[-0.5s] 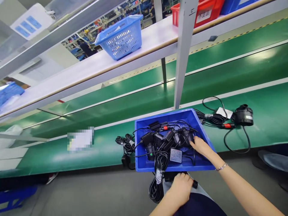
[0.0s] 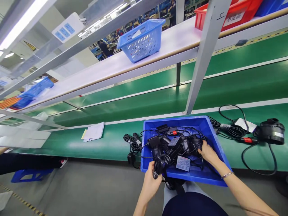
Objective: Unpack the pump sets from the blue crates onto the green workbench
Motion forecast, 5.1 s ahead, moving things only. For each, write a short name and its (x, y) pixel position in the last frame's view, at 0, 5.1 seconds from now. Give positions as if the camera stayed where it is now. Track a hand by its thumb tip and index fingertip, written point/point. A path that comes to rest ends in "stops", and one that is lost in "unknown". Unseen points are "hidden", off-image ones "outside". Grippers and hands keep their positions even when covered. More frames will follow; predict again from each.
black pump with cord: (194, 145) (159, 137)
coiled black pump cable: (161, 164) (115, 153)
left hand: (160, 173)/(159, 164) (118, 152)/(115, 150)
right hand: (199, 147)/(203, 142) (160, 133)/(162, 135)

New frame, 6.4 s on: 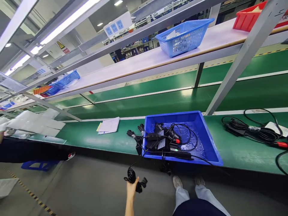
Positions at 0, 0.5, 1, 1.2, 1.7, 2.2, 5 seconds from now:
black pump with cord: hidden (234, 131) (214, 120) (214, 122) stops
coiled black pump cable: (134, 180) (119, 181) (78, 185) (68, 159) (80, 129) (81, 131) (168, 201)
black power adapter with bundled cord: (136, 143) (136, 143) (136, 143) (136, 143) (130, 137) (113, 154) hidden

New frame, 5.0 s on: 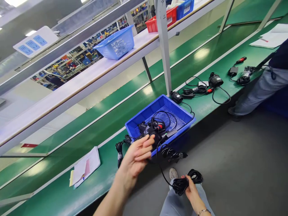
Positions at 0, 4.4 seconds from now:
coiled black pump cable: (187, 182) (213, 16)
left hand: (146, 138)/(151, 137) (217, 72)/(227, 78)
right hand: (186, 174)/(187, 176) (208, 16)/(203, 28)

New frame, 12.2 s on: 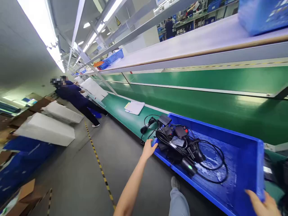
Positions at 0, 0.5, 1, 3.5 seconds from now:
blue plastic crate: (209, 162) (179, 140) (158, 121) (155, 119)
left hand: (155, 144)/(153, 142) (142, 130)/(142, 131) (132, 117)/(132, 111) unknown

